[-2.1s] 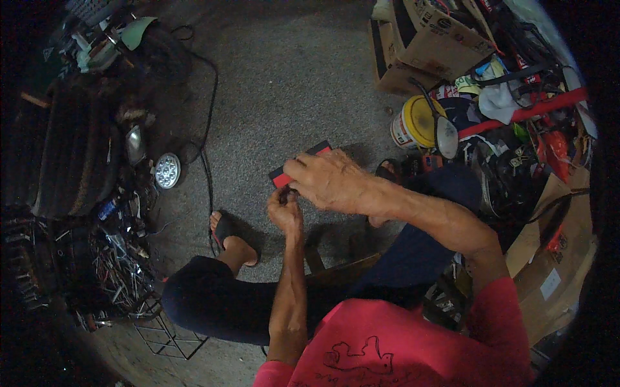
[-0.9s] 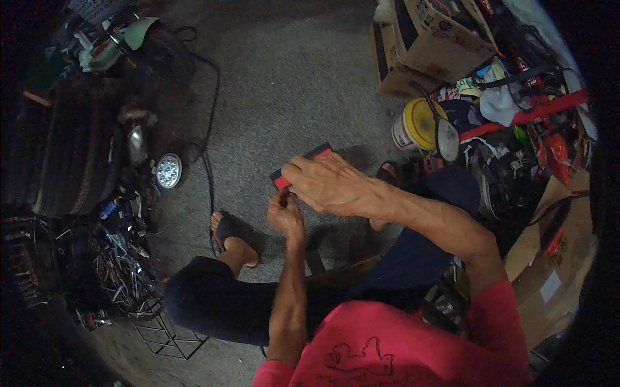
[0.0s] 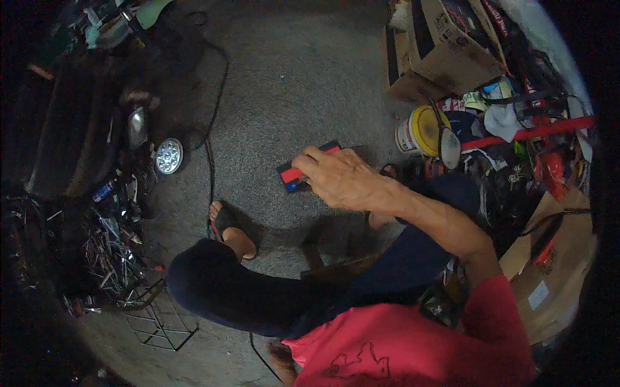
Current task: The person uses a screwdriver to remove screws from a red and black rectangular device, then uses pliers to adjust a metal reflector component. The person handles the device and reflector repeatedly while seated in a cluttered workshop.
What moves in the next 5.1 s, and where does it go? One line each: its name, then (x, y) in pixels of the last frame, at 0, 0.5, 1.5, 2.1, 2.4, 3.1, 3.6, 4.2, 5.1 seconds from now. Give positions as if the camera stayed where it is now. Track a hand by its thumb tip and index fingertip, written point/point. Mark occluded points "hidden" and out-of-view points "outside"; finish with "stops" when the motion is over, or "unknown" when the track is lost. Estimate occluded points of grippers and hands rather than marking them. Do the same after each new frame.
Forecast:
left hand: (257, 331)/(266, 326) (284, 314)/(290, 312) (252, 249)/(242, 244) (299, 188)/(291, 184) (298, 191)/(293, 188) (295, 188)/(291, 186) (299, 188)/(291, 185) (300, 187)/(293, 184) (296, 189)/(285, 189)
right hand: (316, 182)/(305, 167) (312, 175)/(306, 161) (312, 175)/(307, 165) (308, 189)/(299, 170) (310, 187)/(298, 166) (313, 193)/(303, 170) (302, 184)/(301, 167) (304, 188)/(306, 170) (300, 179)/(305, 163)

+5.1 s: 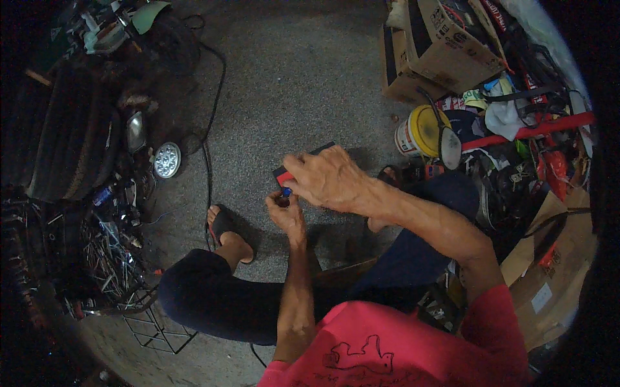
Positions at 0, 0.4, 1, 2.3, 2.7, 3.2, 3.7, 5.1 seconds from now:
left hand: (292, 193)/(281, 193) (291, 194)/(281, 194) (292, 192)/(283, 194) (297, 189)/(286, 190) (286, 197)/(278, 195) (310, 210)/(293, 191) (317, 210)/(292, 192) (317, 212)/(290, 196)
right hand: (292, 184)/(298, 167) (293, 188)/(296, 168) (294, 191)/(295, 172) (282, 208)/(279, 191) (282, 203)/(279, 183) (284, 190)/(287, 174) (278, 194)/(283, 172) (280, 202)/(283, 183)

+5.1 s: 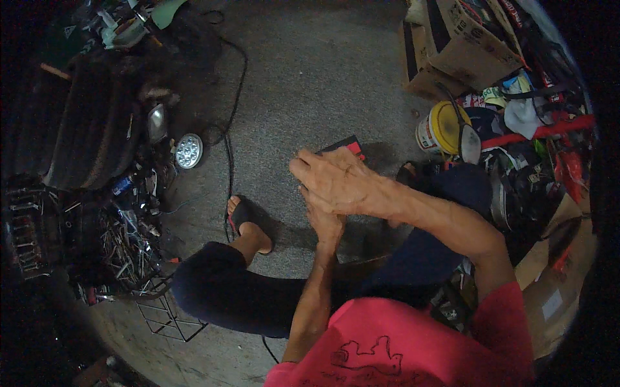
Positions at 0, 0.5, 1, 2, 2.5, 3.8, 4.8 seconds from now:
left hand: (340, 204)/(314, 187) (345, 200)/(323, 184) (347, 198)/(327, 182) (344, 201)/(321, 182) (342, 199)/(321, 178) (337, 204)/(317, 184) (343, 202)/(324, 186)
right hand: (305, 189)/(309, 171) (307, 189)/(305, 171) (302, 189)/(303, 168) (310, 181)/(312, 164) (308, 176)/(313, 158) (311, 180)/(303, 165) (311, 187)/(303, 171)

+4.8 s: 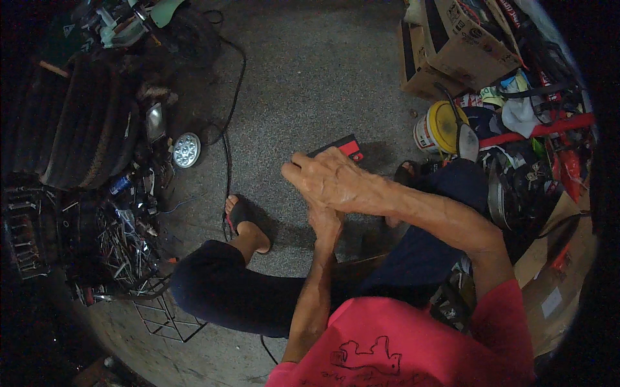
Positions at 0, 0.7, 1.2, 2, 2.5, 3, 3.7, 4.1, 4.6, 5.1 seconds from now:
left hand: (338, 202)/(319, 187) (336, 201)/(314, 179) (337, 201)/(314, 178) (336, 198)/(308, 177) (336, 198)/(305, 176) (335, 199)/(305, 177) (338, 197)/(306, 176) (336, 198)/(305, 176) (334, 199)/(305, 177) (314, 244)/(325, 218)
right hand: (306, 188)/(297, 172) (318, 182)/(302, 162) (326, 175)/(317, 163) (389, 149)/(389, 138) (393, 153)/(396, 142) (391, 155)/(394, 142) (376, 149)/(385, 137) (372, 158)/(368, 137) (368, 157)/(370, 140) (365, 154)/(369, 140)

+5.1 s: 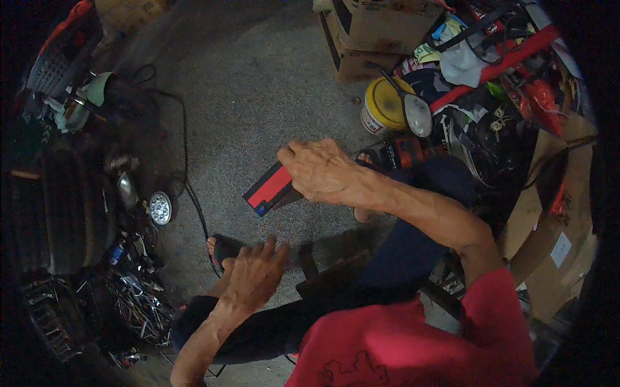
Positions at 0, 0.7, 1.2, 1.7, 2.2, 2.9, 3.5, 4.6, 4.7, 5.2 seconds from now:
left hand: (280, 268)/(282, 242) (301, 279)/(300, 262) (306, 270)/(304, 257) (304, 271)/(302, 260) (308, 264)/(306, 257) (297, 260)/(293, 258) (293, 275)/(293, 262) (297, 271)/(295, 261) (295, 270)/(293, 260) (296, 273)/(296, 256)
right hand: (291, 176)/(291, 160) (298, 176)/(300, 160) (302, 180)/(304, 164) (294, 182)/(299, 166) (302, 186)/(305, 168) (301, 186)/(295, 168) (294, 173)/(295, 158) (311, 160)/(308, 143) (299, 166)/(297, 149) (292, 166)/(297, 154)

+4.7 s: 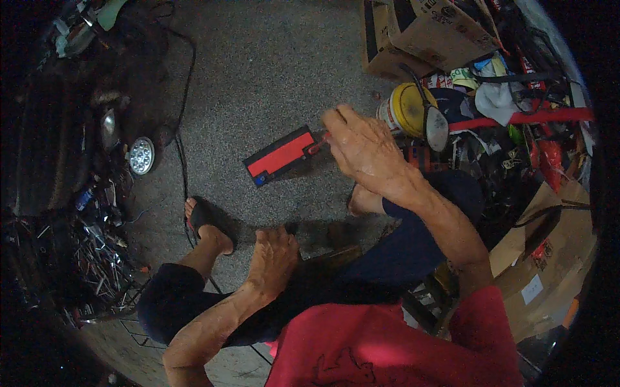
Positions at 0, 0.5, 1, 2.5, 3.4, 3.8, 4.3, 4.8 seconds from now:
red-handled screwdriver: (325, 139) (323, 140) (325, 139) (327, 135) (328, 136) (334, 136) (332, 129) (328, 121)
small metal screw: hidden hidden hidden hidden hidden hidden (262, 164) (214, 167)
left hand: (285, 253)/(284, 241) (285, 256)/(288, 237) (285, 254)/(285, 242) (286, 253)/(286, 241) (286, 255)/(287, 241) (284, 253)/(284, 237) (270, 220)/(261, 204) (196, 179)/(208, 167)
right hand: (330, 143)/(334, 125) (326, 141)/(336, 131) (327, 141)/(333, 130) (336, 145)/(340, 129) (336, 145)/(345, 130) (338, 139)/(343, 122) (359, 117)/(360, 106) (389, 98)/(377, 94)

